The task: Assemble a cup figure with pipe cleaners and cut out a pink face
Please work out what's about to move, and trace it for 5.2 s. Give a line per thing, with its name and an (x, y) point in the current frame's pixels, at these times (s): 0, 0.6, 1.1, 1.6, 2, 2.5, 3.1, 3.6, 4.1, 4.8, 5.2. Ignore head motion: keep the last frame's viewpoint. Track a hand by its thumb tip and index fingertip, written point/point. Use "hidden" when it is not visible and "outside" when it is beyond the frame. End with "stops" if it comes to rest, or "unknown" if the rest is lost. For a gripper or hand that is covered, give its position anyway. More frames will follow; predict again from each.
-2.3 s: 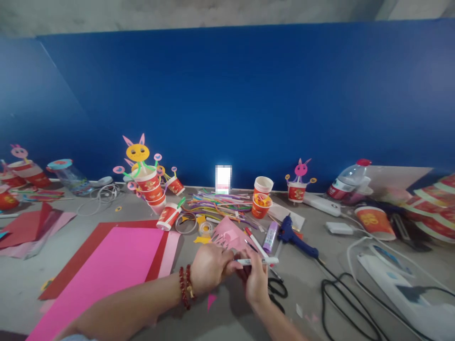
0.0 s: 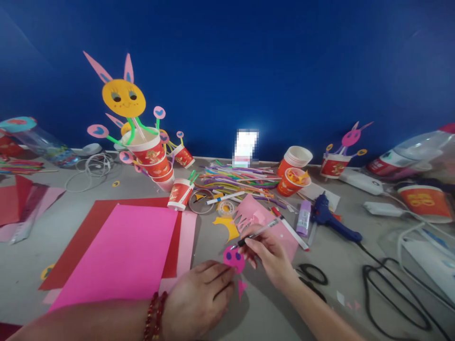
black pen with clear barrel: (257, 233) (261, 255) (257, 253) stops
right hand: (244, 238)/(243, 238) (243, 250)/(241, 258) (241, 251)/(241, 259) (241, 251)/(240, 258) (241, 250)/(242, 258) stops

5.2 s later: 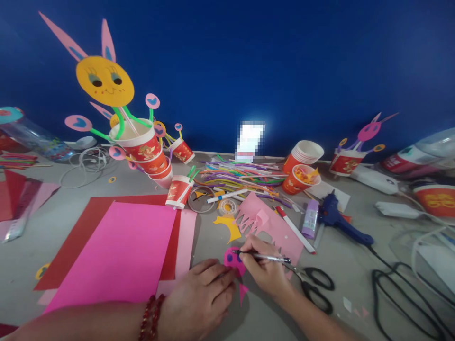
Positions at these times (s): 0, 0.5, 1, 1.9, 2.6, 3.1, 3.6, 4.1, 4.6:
black pen with clear barrel: (262, 257) (266, 256) (261, 258) (263, 256) (269, 255) (273, 259) (270, 259) stops
right hand: (245, 250)/(245, 260) (247, 250)/(247, 261) (246, 253)/(247, 262) (246, 251)/(248, 261) (249, 249)/(249, 257) (253, 256)/(254, 263) stops

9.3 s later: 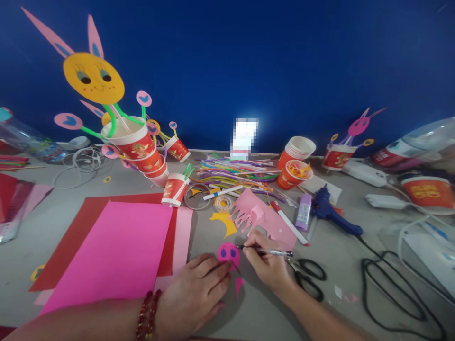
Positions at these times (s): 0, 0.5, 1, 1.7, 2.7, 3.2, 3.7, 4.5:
black pen with clear barrel: (264, 251) (265, 251) (274, 248) (285, 250) (268, 263) (261, 264) stops
right hand: (248, 245)/(250, 254) (249, 246)/(251, 256) (253, 243)/(255, 251) (265, 237)/(262, 235) (250, 263)/(250, 265) (248, 258)/(248, 268) stops

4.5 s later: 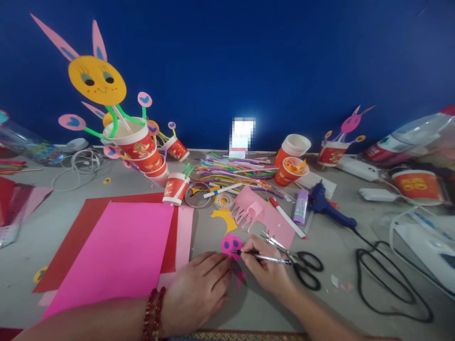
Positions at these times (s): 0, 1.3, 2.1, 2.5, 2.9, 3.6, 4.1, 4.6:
black pen with clear barrel: (262, 257) (264, 258) (266, 256) (266, 255) (265, 256) (265, 256) (267, 256) (277, 254)
right hand: (246, 250)/(247, 259) (248, 253)/(250, 263) (250, 249)/(252, 260) (251, 250)/(252, 259) (251, 249)/(253, 260) (250, 249)/(252, 259) (252, 249)/(253, 260) (260, 246)/(260, 248)

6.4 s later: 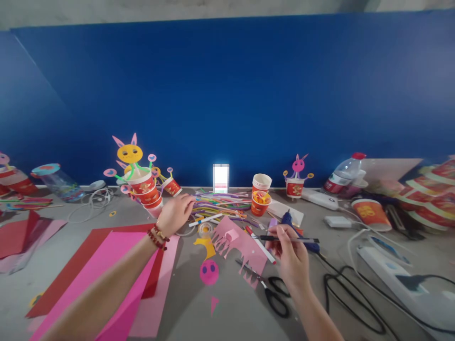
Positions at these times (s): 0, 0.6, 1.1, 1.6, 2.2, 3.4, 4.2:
black pen with clear barrel: (284, 239) (271, 240) (266, 242) (266, 246) (258, 255) (255, 240) (250, 246)
left hand: (193, 203)/(197, 203) (191, 220)/(189, 214) (195, 224)/(193, 217) (198, 218)/(198, 215) (229, 231)/(224, 231) (205, 236)/(201, 243) (191, 225)/(197, 224)
right hand: (280, 227)/(272, 233) (259, 232)/(259, 243) (254, 234)/(254, 243) (254, 239)/(250, 244) (248, 249)/(245, 248) (263, 244)/(245, 234) (252, 238)/(244, 237)

